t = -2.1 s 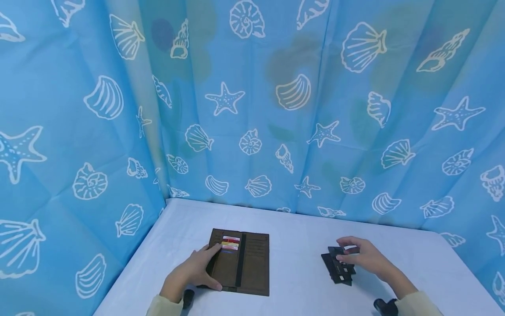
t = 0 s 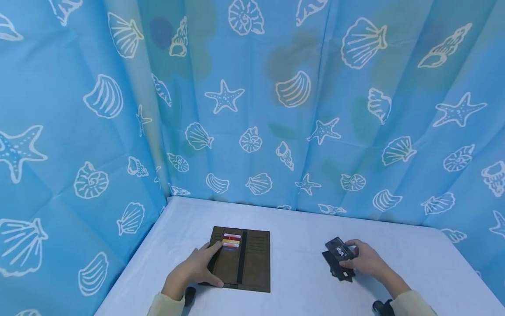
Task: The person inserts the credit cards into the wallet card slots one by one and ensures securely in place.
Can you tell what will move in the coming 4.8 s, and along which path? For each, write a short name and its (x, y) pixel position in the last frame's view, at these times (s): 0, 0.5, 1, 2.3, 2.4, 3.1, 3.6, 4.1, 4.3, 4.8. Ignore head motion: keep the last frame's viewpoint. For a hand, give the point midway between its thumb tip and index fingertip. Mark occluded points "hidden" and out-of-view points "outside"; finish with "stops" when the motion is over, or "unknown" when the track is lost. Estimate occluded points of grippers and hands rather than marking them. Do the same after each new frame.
black VIP card: (341, 251) (340, 250) (333, 239) (296, 235) (295, 234) (273, 233) (261, 237) (258, 238) stops
right hand: (343, 249) (343, 249) (341, 240) (302, 221) (299, 221) (277, 220) (265, 224) (262, 225) (261, 227) (262, 232)

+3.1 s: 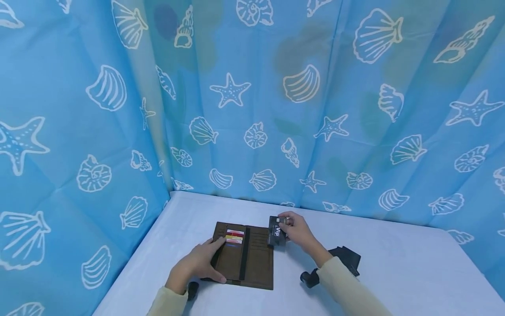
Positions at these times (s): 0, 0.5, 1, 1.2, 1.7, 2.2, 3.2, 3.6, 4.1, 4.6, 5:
black VIP card: (277, 231) (264, 235) (261, 235) (260, 237) (260, 239) (259, 241) (258, 247) stops
right hand: (281, 217) (269, 221) (266, 222) (265, 224) (265, 229) (265, 233) (265, 242) (265, 244) (265, 245) stops

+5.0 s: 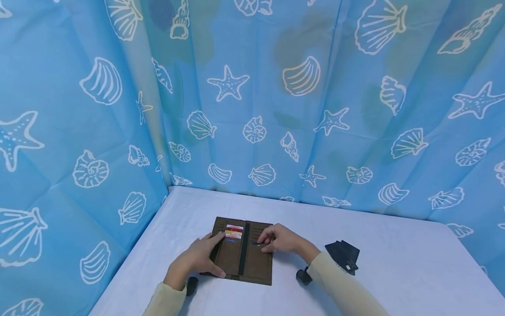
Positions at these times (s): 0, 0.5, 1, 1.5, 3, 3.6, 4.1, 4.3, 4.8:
right hand: (263, 243) (267, 242) (292, 238) (312, 242) (337, 247) (337, 251) stops

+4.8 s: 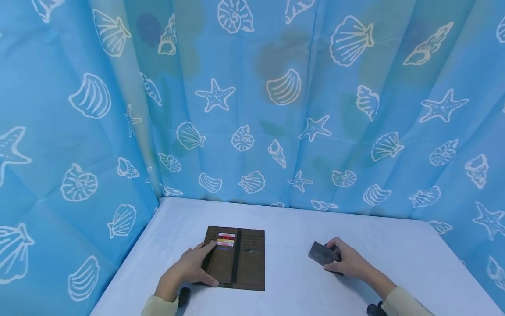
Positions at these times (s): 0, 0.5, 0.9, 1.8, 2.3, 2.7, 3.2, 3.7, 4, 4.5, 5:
black card with chip: (324, 255) (321, 245) (315, 241) (287, 223) (274, 228) (263, 229) (256, 234) (251, 234) (251, 235) (252, 237) (251, 239)
right hand: (325, 252) (325, 240) (317, 229) (293, 211) (277, 214) (268, 215) (261, 219) (257, 221) (258, 222) (257, 224) (256, 229)

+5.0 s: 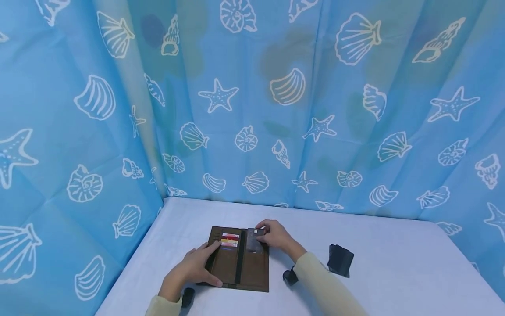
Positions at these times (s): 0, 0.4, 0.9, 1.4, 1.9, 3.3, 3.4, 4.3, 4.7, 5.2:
right hand: (260, 230) (260, 236) (260, 240) (259, 242) (259, 243) (260, 245) (260, 245) (263, 240) (282, 238) (300, 240)

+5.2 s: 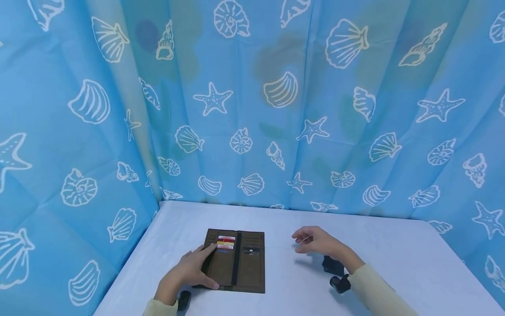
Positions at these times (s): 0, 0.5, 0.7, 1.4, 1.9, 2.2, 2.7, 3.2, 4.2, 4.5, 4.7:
plain black card: (335, 266) (335, 266) (335, 266) (334, 258) (333, 258) (332, 257) (330, 256) (327, 245) (302, 228) (291, 226) (284, 224)
right hand: (296, 240) (310, 241) (315, 241) (327, 246) (328, 251) (329, 250) (326, 247) (324, 237) (304, 220) (294, 217) (287, 216)

